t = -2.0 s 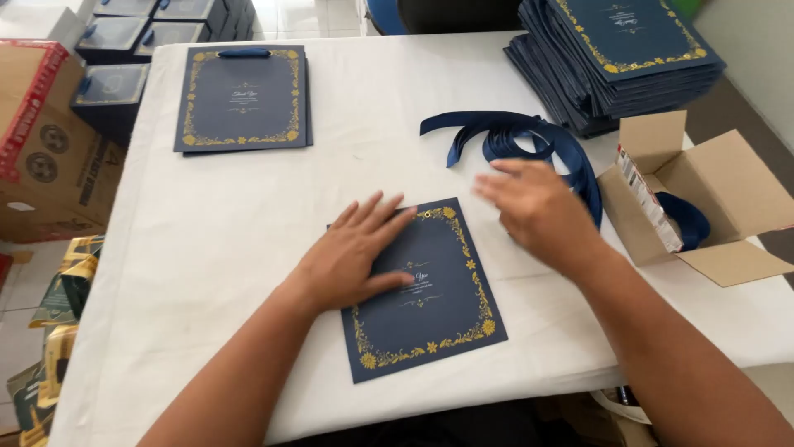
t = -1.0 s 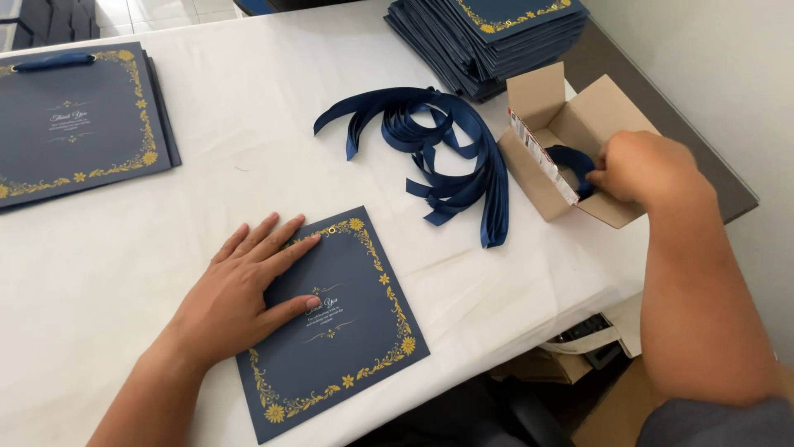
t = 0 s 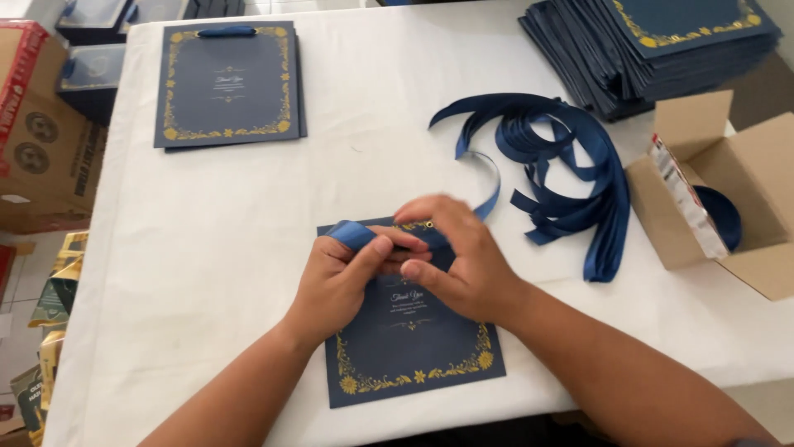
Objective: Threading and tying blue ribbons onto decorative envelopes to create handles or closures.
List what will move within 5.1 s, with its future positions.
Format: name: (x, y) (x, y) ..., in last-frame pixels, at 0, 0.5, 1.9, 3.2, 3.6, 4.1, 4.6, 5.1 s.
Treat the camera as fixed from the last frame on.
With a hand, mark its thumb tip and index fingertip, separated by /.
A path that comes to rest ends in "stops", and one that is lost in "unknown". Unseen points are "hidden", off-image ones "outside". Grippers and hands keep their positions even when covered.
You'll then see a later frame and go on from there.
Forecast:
blue satin ribbon strip: (428, 243) (409, 189) (457, 203) stops
left hand: (387, 236)/(416, 241) (297, 186)/(312, 186) (406, 252)/(404, 246) (396, 244)/(396, 235) (392, 249)/(398, 237) (397, 254)/(399, 244) (395, 252)/(399, 244) (399, 265)/(401, 259)
right hand: (397, 267)/(397, 216) (507, 161)/(524, 165) (419, 244)/(388, 214) (411, 239)/(404, 239) (410, 243)/(406, 248) (407, 244)/(403, 244) (409, 255)/(403, 258) (407, 234)/(397, 248)

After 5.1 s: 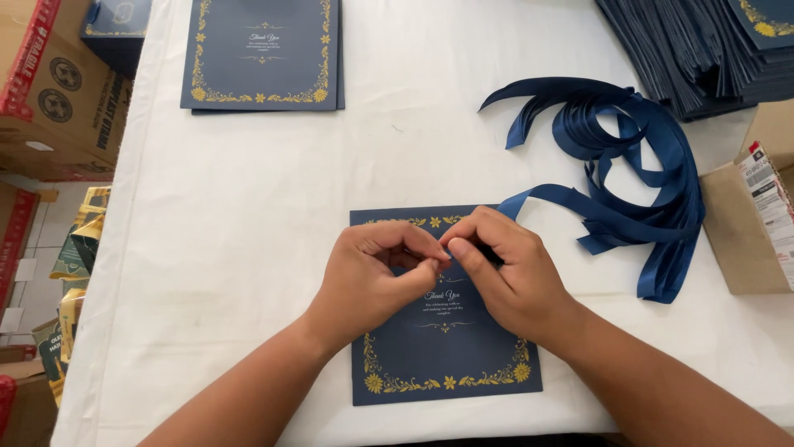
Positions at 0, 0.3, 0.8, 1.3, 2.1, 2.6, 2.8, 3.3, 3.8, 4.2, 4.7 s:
navy gold-bordered thank-you envelope: (444, 303) (444, 303) (444, 303) (443, 304) (440, 349) (433, 351) (432, 354) (437, 359) (441, 352) (447, 355) (445, 359)
blue satin ribbon strip: (519, 199) (519, 198) (516, 196) (528, 216) (518, 212) (512, 207) (512, 209) (519, 210) (466, 257) (488, 266) (448, 204)
left hand: (440, 265)/(443, 258) (438, 256)/(441, 250) (440, 246)/(442, 257) (459, 255)/(460, 195) (429, 269)/(427, 250) (398, 259)/(430, 251) (397, 249)/(435, 250) (426, 263)/(437, 243) (345, 169)/(341, 122) (449, 261)/(457, 238) (420, 203)/(443, 208)
right hand: (455, 232)/(440, 246) (453, 238)/(448, 247) (451, 251)/(445, 244) (501, 206)/(503, 208) (444, 256)/(454, 262) (437, 256)/(446, 262) (441, 261)/(448, 268) (444, 270)/(452, 274) (434, 275)/(446, 245) (508, 281)/(521, 265) (488, 233)/(481, 235)

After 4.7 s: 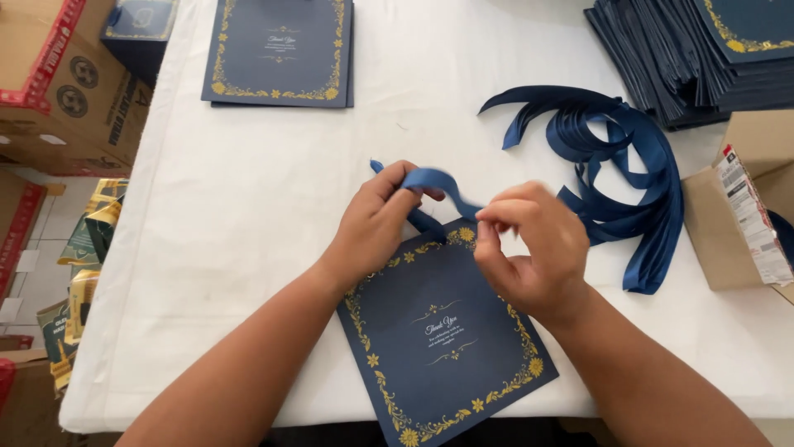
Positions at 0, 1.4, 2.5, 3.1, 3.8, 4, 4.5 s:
navy gold-bordered thank-you envelope: (443, 330) (463, 306) stops
blue satin ribbon strip: (449, 190) (410, 234) (461, 224) (445, 226) (448, 247) (447, 250) (448, 273)
left hand: (423, 189)/(445, 195) (327, 160)/(403, 181) (454, 252)/(454, 268) (444, 255)/(434, 217) (436, 216)/(431, 210) stops
right hand: (485, 216)/(479, 217) (477, 199)/(456, 194) (439, 229)/(440, 196) (467, 208)/(452, 210) (452, 215)/(453, 208) (450, 214)/(449, 213) (450, 220)/(444, 223)

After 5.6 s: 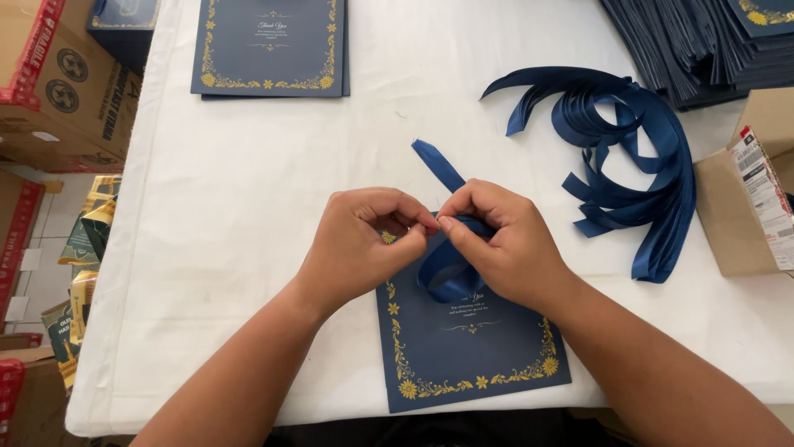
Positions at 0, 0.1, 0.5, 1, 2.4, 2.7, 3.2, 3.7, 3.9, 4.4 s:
navy gold-bordered thank-you envelope: (466, 304) (466, 304) (466, 304) (466, 304) (467, 315) (468, 318) (472, 311) (475, 305) (475, 316) (426, 333)
blue satin ribbon strip: (447, 271) (447, 271) (442, 261) (445, 252) (438, 294) (436, 294) (439, 319) (443, 318) (433, 281) (449, 294)
left hand: (430, 230)/(436, 225) (432, 225)/(433, 210) (427, 216)/(432, 226) (397, 227)/(394, 207) (410, 215)/(402, 226) (398, 199)/(403, 221) (396, 256)/(414, 236) (400, 256)/(427, 222) (389, 226)/(410, 182) (382, 193)/(356, 221)
right hand: (446, 214)/(438, 219) (446, 213)/(442, 219) (445, 216)/(437, 214) (448, 212)/(445, 212) (417, 232)/(430, 236) (422, 231)/(433, 240) (406, 259)/(422, 262) (409, 259)/(423, 257) (391, 296)/(408, 242) (462, 183)/(473, 179)

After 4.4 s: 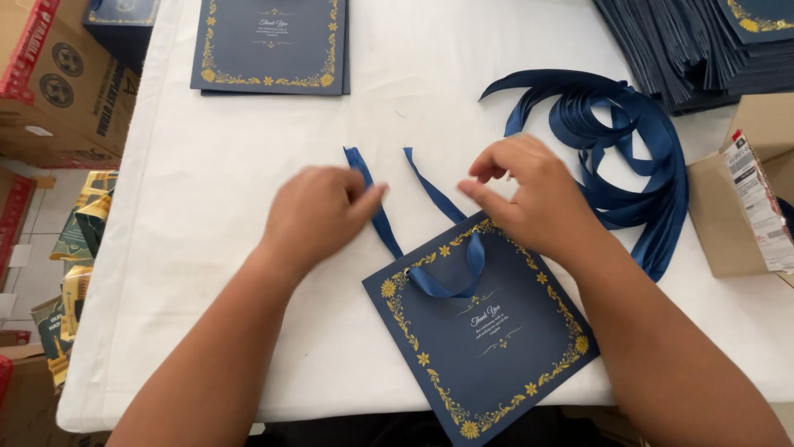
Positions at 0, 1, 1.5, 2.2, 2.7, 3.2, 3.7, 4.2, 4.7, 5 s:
navy gold-bordered thank-you envelope: (484, 320) (484, 320) (484, 320) (484, 320) (484, 320) (484, 320) (429, 331) stops
blue satin ribbon strip: (449, 291) (419, 250) stops
left hand: (384, 189)/(357, 217) (402, 278)/(397, 245) (382, 254)/(381, 247) (376, 207)/(356, 226) (375, 204)/(363, 217) (387, 187)/(363, 197) (401, 151)/(406, 133) (412, 137)/(415, 135) (436, 147)/(435, 147) (427, 138)/(422, 136)
right hand: (463, 181)/(475, 176) (449, 252)/(447, 232) (452, 246)/(454, 245) (492, 173)/(512, 201) (461, 198)/(470, 206) (451, 165)/(470, 187) (448, 131)/(440, 133) (436, 135)/(432, 139) (437, 138)/(446, 141) (436, 136)/(430, 147)

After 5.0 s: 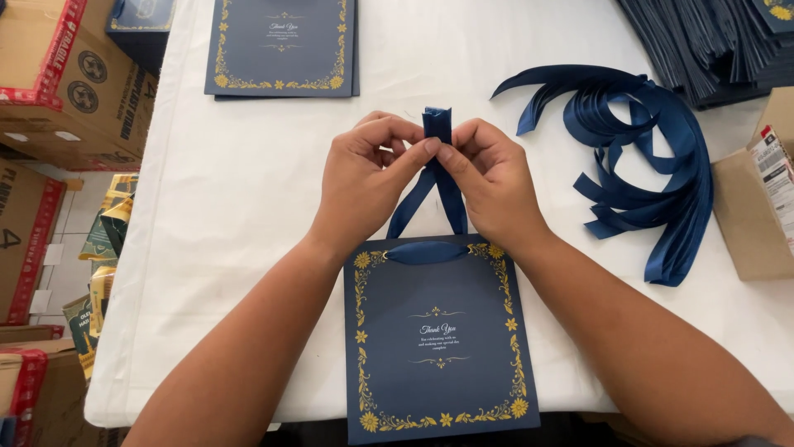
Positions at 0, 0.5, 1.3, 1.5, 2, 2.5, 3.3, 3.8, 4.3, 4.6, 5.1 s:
navy gold-bordered thank-you envelope: (438, 335) (438, 335) (438, 335) (438, 335) (426, 314) (425, 297) (439, 259) (427, 270) (422, 278) (420, 275) (425, 270)
blue satin ribbon strip: (428, 251) (428, 250) (427, 250) (425, 249) (422, 228) (414, 211) (431, 163) (414, 178) (418, 193) (419, 190) (426, 187)
left hand: (434, 142)/(430, 140) (432, 133)/(422, 126) (435, 158)/(441, 152) (420, 141)/(433, 138) (395, 117)/(407, 120) (369, 106)/(376, 114) (414, 140)/(386, 102) (404, 189)/(404, 137) (412, 168)/(408, 105) (410, 163)/(423, 104) (417, 163)/(432, 107)
right hand: (445, 140)/(439, 150) (437, 149)/(434, 153) (427, 164)/(425, 167) (419, 176)/(416, 174) (409, 185)/(421, 176) (425, 184)/(422, 167) (429, 151)/(430, 154) (414, 170)/(421, 178) (433, 171)/(430, 182) (440, 169)/(425, 174) (432, 163)/(442, 175)

